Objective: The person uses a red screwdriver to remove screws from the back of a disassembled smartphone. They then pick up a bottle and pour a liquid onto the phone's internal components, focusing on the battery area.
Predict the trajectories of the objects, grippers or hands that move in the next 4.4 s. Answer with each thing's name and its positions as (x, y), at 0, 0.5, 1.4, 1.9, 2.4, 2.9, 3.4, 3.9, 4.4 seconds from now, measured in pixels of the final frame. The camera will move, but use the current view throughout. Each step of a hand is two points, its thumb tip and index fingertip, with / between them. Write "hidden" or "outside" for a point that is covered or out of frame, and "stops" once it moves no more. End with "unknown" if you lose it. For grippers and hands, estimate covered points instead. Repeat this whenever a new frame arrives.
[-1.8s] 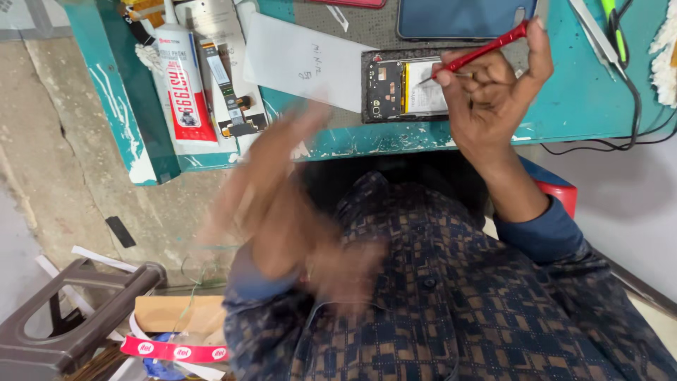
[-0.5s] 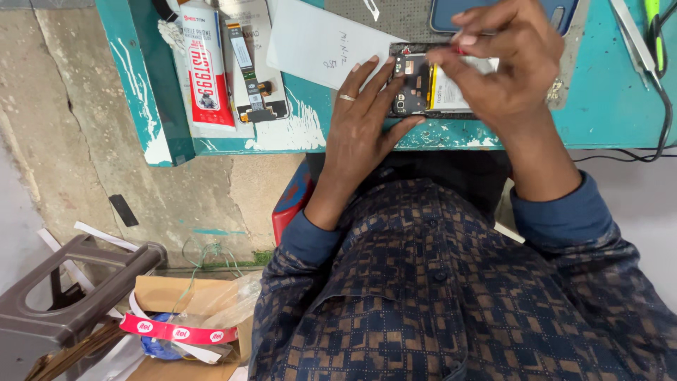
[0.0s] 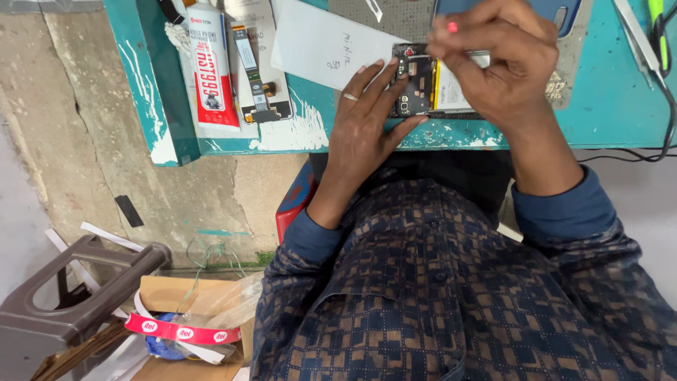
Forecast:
red screwdriver: (449, 32) (447, 39) (446, 37) (465, 70) (460, 73) (449, 77) (440, 64) (446, 67) (438, 71)
right hand: (427, 44)/(437, 29) (430, 48)/(444, 28) (461, 27)/(454, 15) (465, 67)/(488, 51) (457, 73)/(477, 53) (430, 92)/(451, 76) (426, 78)/(441, 48) (434, 78)/(453, 47) (439, 79)/(447, 64)

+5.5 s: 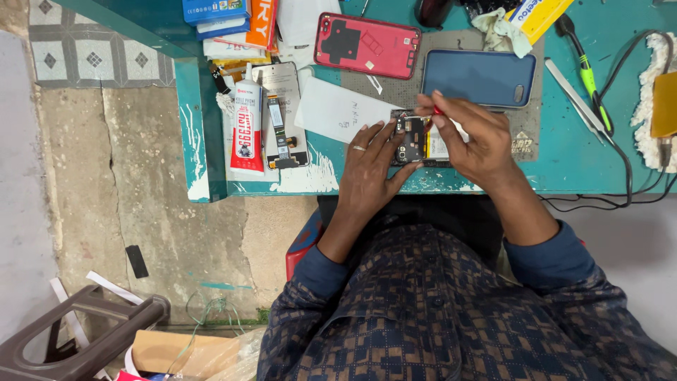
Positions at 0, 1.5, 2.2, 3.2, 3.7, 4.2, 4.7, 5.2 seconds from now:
red screwdriver: (435, 112) (437, 112) (440, 115) (451, 147) (427, 159) (435, 140) stops
right hand: (435, 117)/(430, 94) (435, 119)/(434, 95) (431, 118)/(442, 94) (445, 151)/(473, 135) (419, 174)/(434, 160) (420, 143)/(426, 133) (425, 144)/(434, 133) (428, 148)/(442, 133)

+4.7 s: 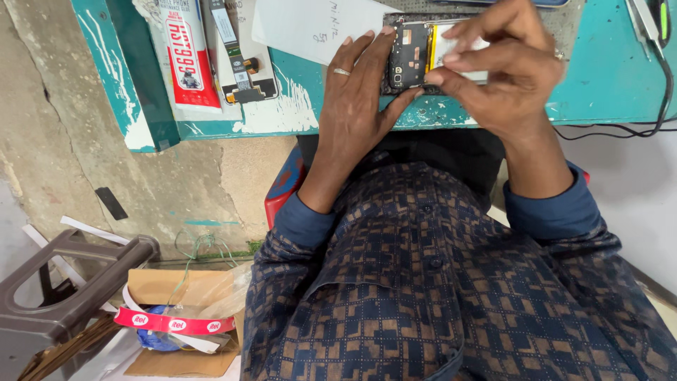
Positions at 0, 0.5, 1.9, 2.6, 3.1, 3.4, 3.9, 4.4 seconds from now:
red screwdriver: (446, 61) (446, 58) (444, 48) (431, 67) (428, 67) (405, 83) (409, 65) (396, 83)
left hand: (419, 92)/(390, 35) (417, 92)/(388, 35) (422, 95)/(379, 27) (423, 90)/(377, 23) (422, 90)/(378, 23) (413, 91)/(376, 26) (416, 88)/(374, 24) (409, 85)/(381, 23)
right hand: (432, 68)/(446, 52) (435, 74)/(457, 52) (437, 54)/(472, 28) (414, 79)/(445, 54) (409, 76)/(436, 53) (389, 115)/(400, 96) (397, 77)/(400, 68) (391, 103)/(395, 94)

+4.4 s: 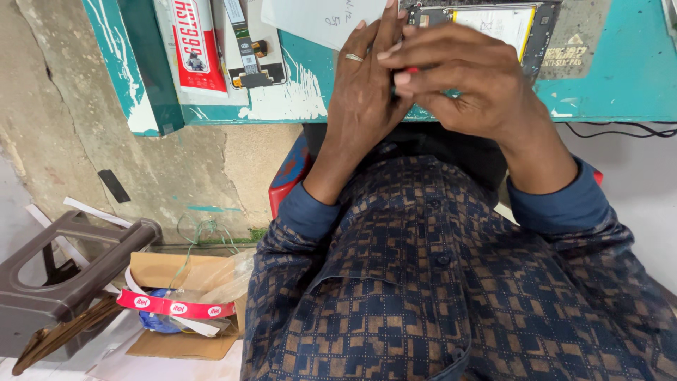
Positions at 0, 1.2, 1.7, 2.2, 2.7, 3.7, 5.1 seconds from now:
red screwdriver: (410, 72) (412, 75) (418, 40) (428, 31) (436, 39) (456, 29) (411, 22)
left hand: (421, 76)/(397, 8) (418, 86)/(408, 44) (428, 78)/(397, 17) (432, 79)/(394, 11) (433, 78)/(393, 7) (431, 80)/(375, 5) (429, 78)/(375, 3)
right hand: (404, 93)/(409, 83) (395, 95)/(401, 84) (405, 71)/(415, 39) (416, 49)/(421, 29) (429, 46)/(445, 8) (446, 35)/(482, 7) (412, 23)/(409, 11)

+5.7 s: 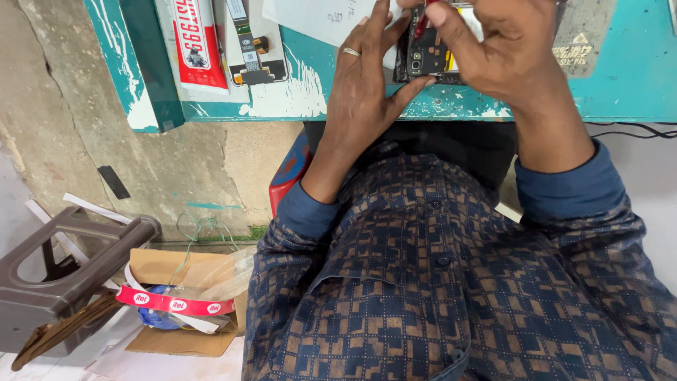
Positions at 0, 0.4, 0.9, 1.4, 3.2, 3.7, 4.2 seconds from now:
red screwdriver: (423, 18) (432, 23) (428, 20) (444, 9) hidden outside hidden
right hand: (432, 16)/(425, 12) (432, 27)/(431, 13) (442, 11)/outside (465, 3)/(493, 19) unknown

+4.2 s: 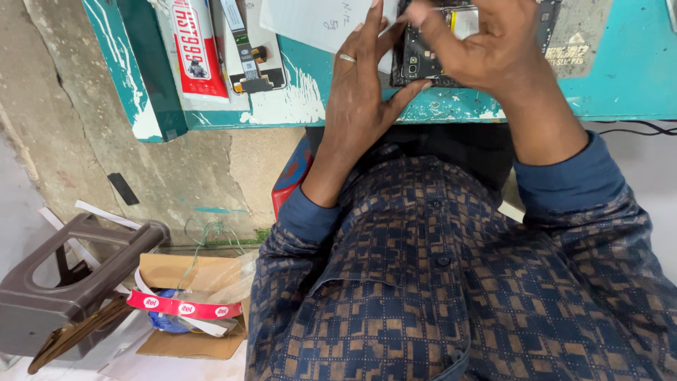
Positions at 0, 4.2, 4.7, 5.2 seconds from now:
red screwdriver: hidden hidden (450, 9) (464, 61)
left hand: (430, 85)/(374, 9) (430, 82)/(375, 10) (429, 82)/(376, 10) (429, 84)/(405, 21)

